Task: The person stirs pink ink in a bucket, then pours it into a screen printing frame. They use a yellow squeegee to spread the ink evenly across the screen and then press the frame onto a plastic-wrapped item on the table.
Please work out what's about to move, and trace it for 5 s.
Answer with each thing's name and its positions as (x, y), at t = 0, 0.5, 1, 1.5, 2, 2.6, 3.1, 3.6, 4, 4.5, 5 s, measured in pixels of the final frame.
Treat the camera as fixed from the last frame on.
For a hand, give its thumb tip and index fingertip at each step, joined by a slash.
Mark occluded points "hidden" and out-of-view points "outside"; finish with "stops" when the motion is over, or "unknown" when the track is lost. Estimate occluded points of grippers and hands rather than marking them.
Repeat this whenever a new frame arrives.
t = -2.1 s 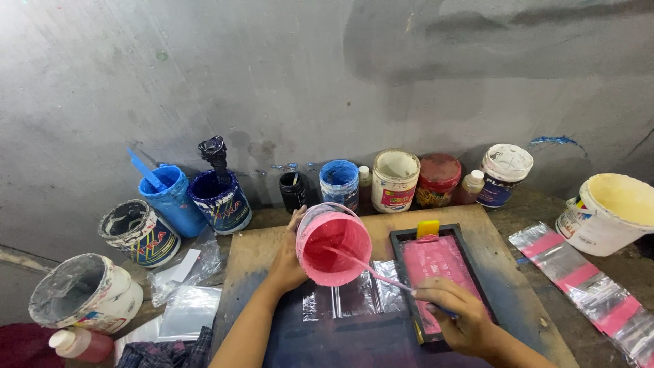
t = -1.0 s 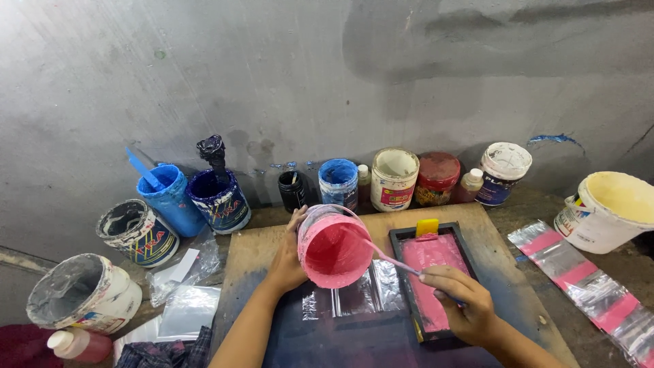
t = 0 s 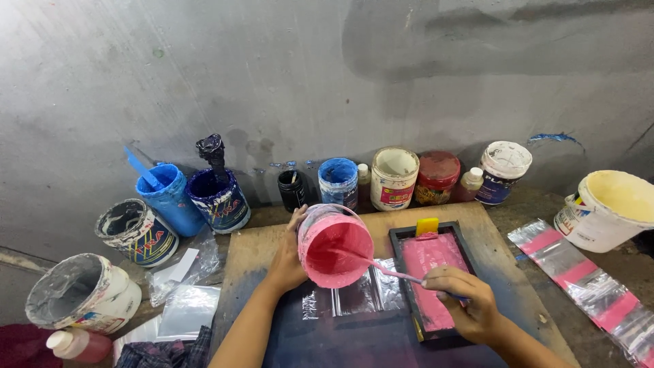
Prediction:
small pink ink bucket: (334, 246) (337, 248) (336, 248) (337, 248) (335, 247) (337, 248) (339, 244) (358, 235) (359, 231) (366, 234) (372, 224)
long ink-coated stirring stick: (399, 275) (405, 271) (403, 268) (408, 270) (404, 275) (408, 268) (406, 277) (438, 274) (460, 262) (460, 236) (488, 225)
left hand: (331, 261)/(307, 213) (332, 266)/(309, 216) (332, 263)/(308, 215) (332, 263)/(308, 216) (332, 262)/(308, 214) (334, 266)/(307, 214) (332, 260)/(309, 208) (345, 251)/(323, 209) (348, 246)/(321, 210) (357, 246)/(330, 211) (361, 241)/(344, 206)
right hand: (439, 291)/(426, 288) (446, 289)/(430, 284) (441, 289)/(425, 282) (446, 288)/(431, 283) (441, 294)/(428, 290) (443, 293)/(431, 284) (445, 297)/(431, 294) (464, 299)/(452, 292) (496, 274)/(478, 275) (506, 225)/(489, 236) (576, 205)/(558, 219)

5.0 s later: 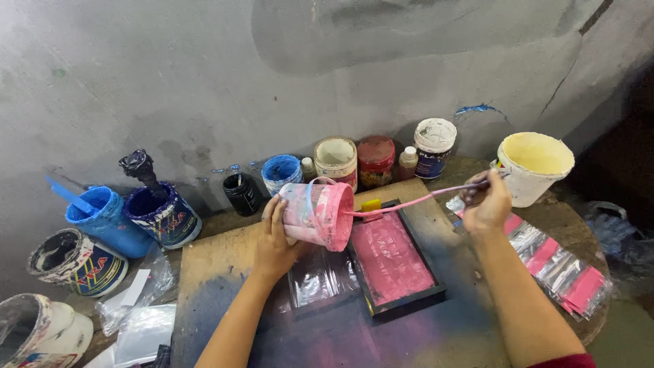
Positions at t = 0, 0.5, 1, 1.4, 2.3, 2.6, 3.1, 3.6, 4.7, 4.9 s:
small pink ink bucket: (317, 215) (314, 215) (317, 216) (317, 217) (316, 217) (317, 218) (285, 204) (235, 214) (219, 225) (219, 225)
long ink-coated stirring stick: (425, 198) (450, 210) (457, 208) (456, 209) (456, 210) (448, 211) (347, 183) (276, 182) (250, 180) (250, 180)
left hand: (310, 233)/(286, 202) (306, 233)/(286, 202) (310, 236)/(285, 202) (312, 238)/(287, 202) (309, 236)/(286, 202) (310, 237)/(286, 203) (293, 236)/(249, 194) (261, 241)/(218, 221) (237, 260)/(211, 249) (271, 283)/(248, 281)
right hand: (494, 168)/(481, 183) (517, 171)/(508, 185) (523, 171)/(517, 183) (519, 171)/(513, 183) (518, 173)/(515, 187) (522, 175)/(520, 187) (388, 163)/(379, 169) (280, 225)/(278, 205) (323, 221)/(305, 205) (370, 193)/(359, 188)

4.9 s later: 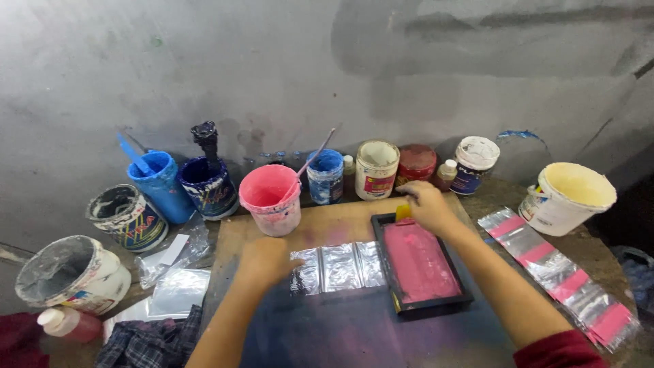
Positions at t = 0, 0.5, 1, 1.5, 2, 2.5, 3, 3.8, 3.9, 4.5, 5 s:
small yellow squeegee: (405, 213) (404, 221) (407, 232) (410, 253) (419, 277) (425, 250) (415, 267) (394, 231) (395, 238) (416, 283) (408, 223)
left hand: (304, 263)/(282, 259) (395, 276)/(377, 233) (399, 292)/(381, 237) (399, 292)/(382, 243) (399, 293)/(382, 244) (400, 293)/(382, 243) (400, 292)/(382, 245) (400, 292)/(381, 246) (399, 292)/(381, 245) (398, 293)/(380, 241) (399, 293)/(379, 239)
right hand: (407, 196)/(397, 190) (408, 223)/(401, 217) (414, 234)/(402, 231) (425, 253)/(409, 249) (438, 276)/(418, 273) (433, 255)/(421, 250) (430, 272)/(414, 267) (407, 229)/(388, 229) (408, 236)/(388, 236) (438, 283)/(411, 282) (426, 226)/(406, 221)

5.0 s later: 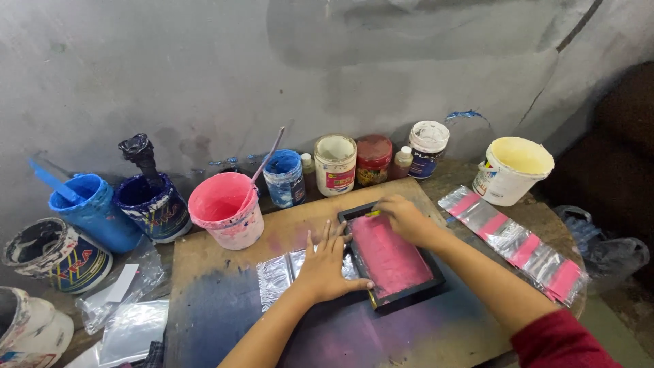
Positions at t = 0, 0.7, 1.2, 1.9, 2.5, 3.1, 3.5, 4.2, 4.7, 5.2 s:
small yellow squeegee: (375, 213) (392, 259) (401, 247) (388, 226) (408, 256) (374, 218) (391, 264) (379, 214) (405, 266) (374, 227)
left hand: (374, 285)/(348, 234) (376, 286)/(351, 241) (376, 287)/(352, 242) (376, 281)/(351, 237) (376, 282)/(351, 238) (391, 309)/(377, 295) (386, 306)/(388, 294) (391, 297)/(380, 300) (391, 299)/(381, 300) (381, 312)/(394, 299)
right hand: (392, 214)/(373, 211) (413, 255)/(388, 255) (413, 247)/(398, 248) (393, 224)/(383, 226) (416, 254)/(403, 256) (384, 219)/(369, 218) (404, 263)/(386, 262) (389, 215)/(376, 216) (424, 267)/(400, 265) (385, 226)/(372, 228)

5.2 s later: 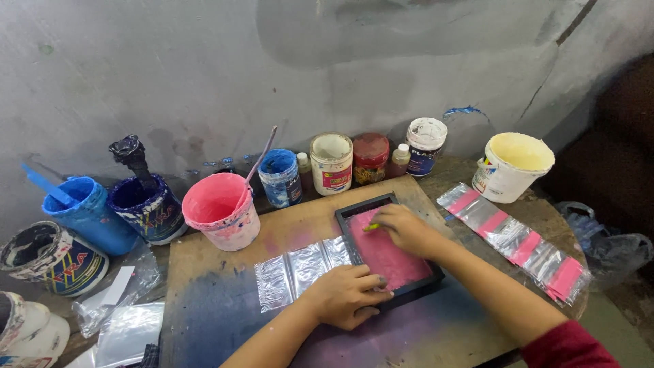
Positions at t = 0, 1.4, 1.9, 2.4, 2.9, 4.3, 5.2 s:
small yellow squeegee: (372, 226) (381, 214) (400, 264) (384, 219) (395, 238) (391, 240) (402, 264)
left hand: (378, 312)/(391, 298) (382, 308)/(366, 299) stops
right hand: (383, 225)/(369, 227) (394, 215)/(377, 215) (422, 261)/(398, 260) (394, 216)/(382, 221) (405, 236)/(393, 238) (409, 236)/(391, 240) (416, 260)/(398, 265)

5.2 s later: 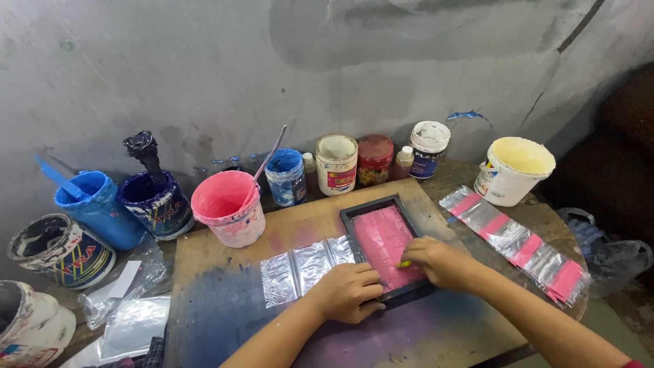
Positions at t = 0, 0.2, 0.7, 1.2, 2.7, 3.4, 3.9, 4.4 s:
small yellow squeegee: (405, 264) (394, 239) (372, 230) (397, 268) (384, 209) (409, 250) (391, 233) (396, 268)
left hand: (387, 303)/(371, 297) (385, 303)/(372, 297) (387, 303)/(372, 295) (385, 304)/(376, 296) (384, 311)/(377, 285) (380, 300)/(360, 277) stops
right hand: (418, 261)/(401, 265) (407, 236)/(390, 241) (385, 230)/(366, 231) (415, 266)/(393, 271) (390, 207)/(380, 209) (425, 247)/(405, 246) (401, 233)/(386, 232) (414, 270)/(390, 266)

